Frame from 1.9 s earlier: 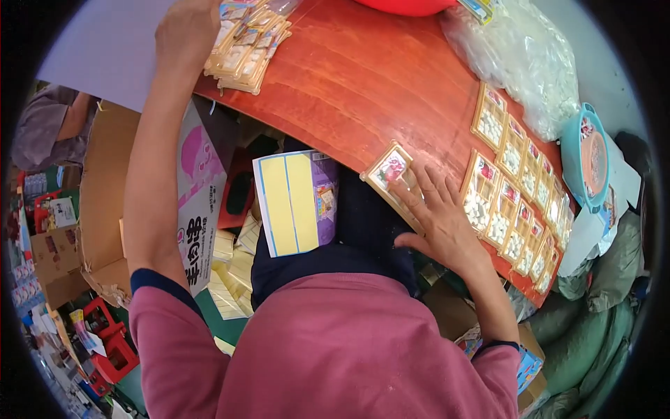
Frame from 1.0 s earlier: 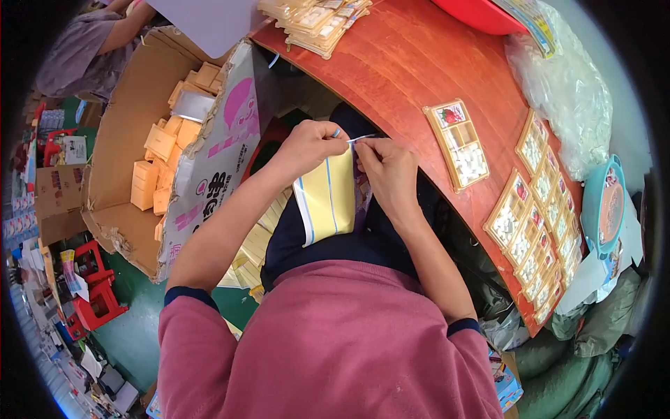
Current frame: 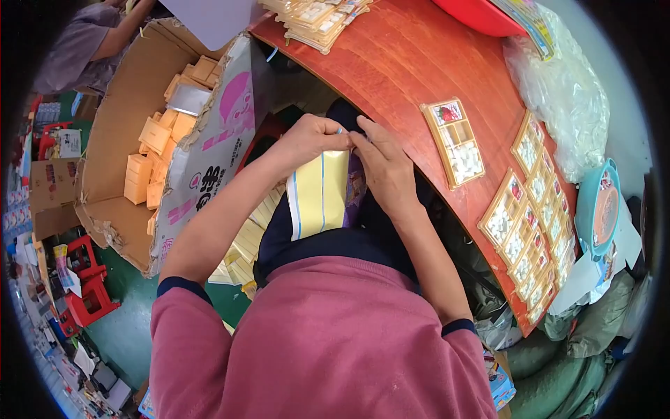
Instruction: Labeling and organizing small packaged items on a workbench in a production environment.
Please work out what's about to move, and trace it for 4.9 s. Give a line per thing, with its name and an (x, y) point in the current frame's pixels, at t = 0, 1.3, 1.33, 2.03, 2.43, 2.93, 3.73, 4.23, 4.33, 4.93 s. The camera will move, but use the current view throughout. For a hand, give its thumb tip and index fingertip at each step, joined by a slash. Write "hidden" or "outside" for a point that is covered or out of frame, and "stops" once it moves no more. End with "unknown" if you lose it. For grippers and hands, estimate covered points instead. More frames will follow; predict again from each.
yellow label backing sheet: (322, 193) (339, 145) stops
orange tray of white pieces: (453, 142) (453, 142) (453, 142) (453, 142) (396, 148) (389, 146) (391, 146) (353, 131) (369, 131) outside
purple label strip: (356, 189) (466, 147) (463, 147) (449, 133) (393, 139) (392, 139) (386, 133) (350, 117) (364, 117) outside
left hand: (349, 141)/(348, 146) (442, 150)/(432, 132) (439, 156)/(431, 140) (433, 134)/(424, 124) (356, 129)/(350, 124) (360, 137)/(365, 136) (365, 121)/(394, 130) (339, 121)/(375, 135) (337, 107)/(375, 116) (278, 48)/(292, 46)
right hand: (363, 149)/(357, 132) (509, 124)/(507, 115) (508, 122)/(506, 113) (468, 124)/(479, 111) (426, 141)/(439, 128) (423, 141)/(433, 133) (412, 122)/(410, 123) (374, 113)/(379, 121) (392, 94)/(388, 110) outside

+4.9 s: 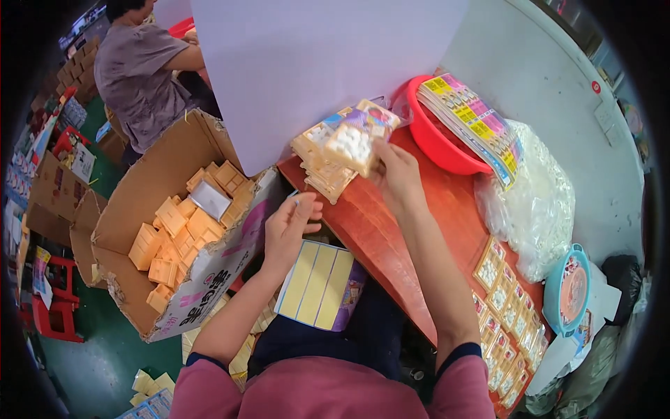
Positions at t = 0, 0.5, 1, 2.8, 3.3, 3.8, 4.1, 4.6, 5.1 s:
yellow label backing sheet: (318, 285) (323, 290) (310, 310) (307, 307) (304, 311) (306, 313) (305, 309) (302, 301) (311, 306)
orange tray of white pieces: (361, 136) (346, 149) (338, 168) stops
purple label strip: (366, 124) (354, 142) hidden hidden hidden hidden hidden hidden hidden
purple label strip: (349, 299) (349, 299) (342, 305) (344, 302) (341, 305) (343, 306) (344, 304) (345, 308) (447, 396)
left hand: (304, 198)/(312, 193) (345, 260)/(338, 242) (331, 269)/(328, 270) (339, 269)/(333, 267) (333, 266)/(330, 268) (339, 272)/(336, 274) (336, 269)/(335, 274) (330, 261)/(329, 264) (378, 293)/(388, 272)
right hand: (377, 140)/(367, 146) (359, 141)/(368, 163) (347, 274)/(348, 269) (358, 276)/(357, 276) (344, 272)/(345, 271) (345, 275)/(345, 280) (357, 287)/(355, 286) (365, 313)/(365, 308) (500, 387)/(502, 385)

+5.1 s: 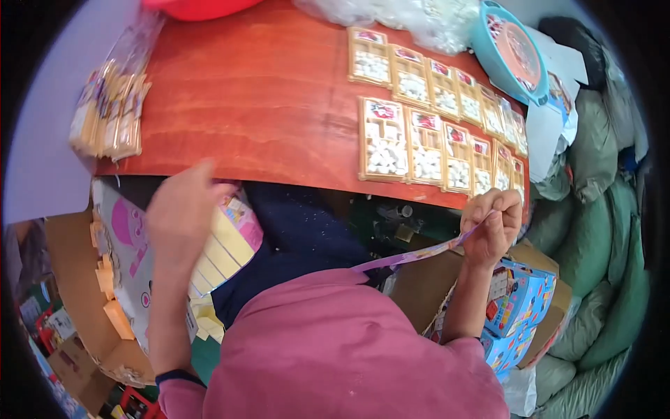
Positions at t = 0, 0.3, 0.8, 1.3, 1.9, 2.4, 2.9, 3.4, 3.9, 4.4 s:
yellow label backing sheet: (223, 243) (197, 233) (197, 233) (197, 233) (197, 233) (197, 233) (197, 233) (197, 233) (197, 233) (229, 239)
orange tray of white pieces: (383, 139) (382, 133) (271, 147) (271, 147) (243, 178) (244, 178) (241, 184) (214, 207) (192, 156) (171, 97)
purple label strip: (419, 253) (424, 249) (340, 196) (269, 129) (240, 168) (239, 172) (231, 175) (202, 193) (182, 149) (168, 83)
left hand: (233, 193)/(217, 165) (393, 176)/(396, 127) (292, 175)/(272, 128) (243, 146)/(235, 132) (218, 183)/(210, 184) (233, 186)/(227, 183) (217, 187)/(233, 173) (209, 193)/(234, 184) (186, 161)/(197, 152) (208, 191)/(197, 190)
right hand: (490, 211)/(492, 204) (489, 208)/(489, 201) (401, 133)/(402, 130) (323, 100)/(334, 87) (279, 143)/(292, 114) (273, 150)/(282, 120) (261, 142)/(269, 123) (215, 183)/(225, 171) (210, 142)/(209, 145) (177, 87)/(190, 92)

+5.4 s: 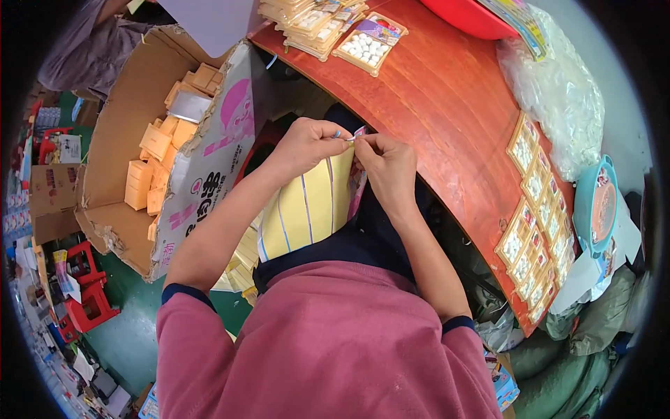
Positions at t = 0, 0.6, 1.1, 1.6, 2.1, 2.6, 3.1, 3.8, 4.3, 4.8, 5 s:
yellow label backing sheet: (310, 207) (307, 200) (310, 179) (329, 162) stops
orange tray of white pieces: (522, 142) (522, 142) (522, 142) (522, 142) (455, 152) (442, 157) (436, 159) (401, 169) (400, 168) (392, 168) (377, 159)
pink label strip: (356, 183) (353, 179) (373, 210) (463, 248) (470, 267) (450, 160) (445, 147) (405, 158) (406, 156) (395, 149) (380, 141)
left hand: (344, 146)/(349, 144) (333, 140)/(335, 145) (309, 129)/(311, 129) (510, 179)/(527, 147) (454, 204)/(470, 149) (413, 141)/(419, 137) (420, 140)/(414, 120) (376, 154)/(375, 156) (384, 156)/(388, 152) (374, 157)/(395, 163) (369, 147)/(395, 153)
right hand: (361, 140)/(357, 143) (357, 155)/(353, 137) (407, 221)/(407, 216) (516, 247)/(512, 243) (522, 234)/(518, 230) (495, 156)/(497, 157) (473, 148)/(485, 147) (431, 151)/(451, 145) (434, 149)/(449, 144) (401, 151)/(407, 153) (396, 141)/(404, 146)

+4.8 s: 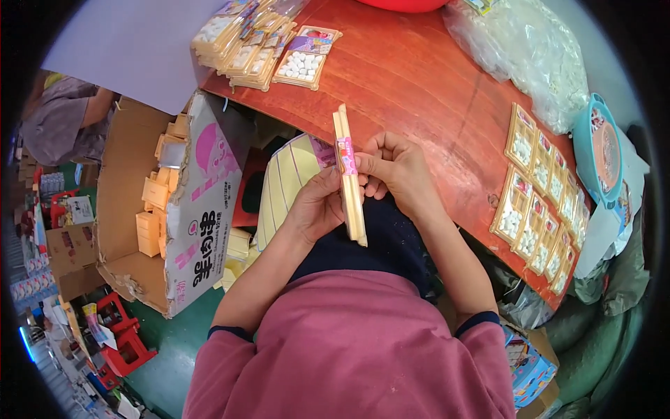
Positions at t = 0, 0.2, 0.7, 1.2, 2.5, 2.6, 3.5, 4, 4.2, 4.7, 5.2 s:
yellow label backing sheet: (288, 183) (288, 183) (288, 183) (299, 208) (288, 224) (289, 226) (291, 175) stops
orange tray of white pieces: (350, 175) (331, 171) (333, 86) (304, 53) stops
pink label strip: (345, 156) (327, 153) (329, 66) (306, 40) stops
orange tray of white pieces: (513, 205) (513, 205) (513, 205) (513, 205) (513, 205) (513, 205) (511, 202) (414, 158) (408, 149) (402, 155) (407, 150)
pink label strip: (322, 152) (322, 152) (322, 152) (322, 152) (322, 190) (322, 191) (476, 305) (452, 245) (441, 188) (443, 169) (463, 175)
clear plastic lid: hidden hidden hidden hidden hidden hidden (511, 202) (414, 158) (408, 149) (414, 158) (425, 151)
small strawberry picture card: (521, 185) (521, 185) hidden hidden hidden hidden (518, 180) (410, 128) (404, 124) (398, 122) (396, 121)
left hand: (328, 170)/(352, 169) (320, 162)/(349, 159) (299, 127)/(297, 118) (307, 146)/(296, 138) (308, 161)/(309, 163) (309, 160)/(310, 163) (502, 244)/(524, 206) (414, 204)/(429, 150) (390, 167)/(388, 123) (401, 164)/(392, 133) (386, 158)/(397, 143)
right hand: (351, 156)/(362, 156) (343, 149)/(355, 150) (338, 89)/(336, 94) (334, 78)/(337, 84) (319, 155)/(310, 147) (318, 156)/(309, 148) (518, 304)/(522, 297) (514, 226)/(511, 221) (498, 173)/(496, 170) (479, 136)/(475, 134) (520, 173)/(516, 169)

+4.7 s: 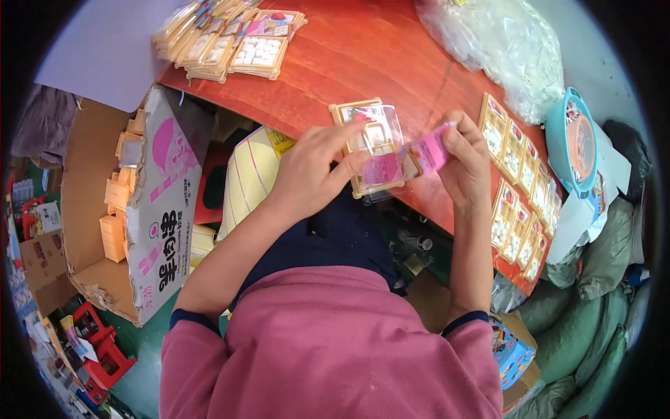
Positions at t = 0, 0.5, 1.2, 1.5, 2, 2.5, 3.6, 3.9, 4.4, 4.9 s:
orange tray of white pieces: (366, 147) (372, 141) (384, 132) (375, 128) (369, 141) (371, 132) stops
pink label strip: (410, 161) (431, 167) (485, 193) (514, 198) (498, 201) (494, 201) (508, 213) (510, 216) (519, 238) (553, 225)
clear plastic lid: (379, 150) (391, 142) (441, 206) (475, 198) (469, 204) (468, 205) (477, 205) (485, 214) (482, 239) (338, 208)
small strawberry picture card: (362, 113) (360, 111) (402, 132) (409, 132) (389, 157) (390, 145) (353, 103) stops
left hand: (365, 157)/(356, 124) (350, 150)/(361, 135) (354, 142)/(363, 121) (398, 166)/(402, 121) (373, 171)/(387, 153) (378, 144)/(391, 128) (426, 166)/(435, 160) (392, 159)/(396, 152) (447, 198)/(471, 191) (332, 168)/(333, 164)
right hand: (449, 128)/(444, 125) (493, 166)/(488, 160) (564, 189)/(554, 178) (575, 208)/(566, 198) (555, 202)/(546, 197) (548, 198)/(539, 192) (564, 219)/(557, 212) (559, 221)/(551, 215) (581, 240)/(571, 229) (583, 252)/(580, 248)

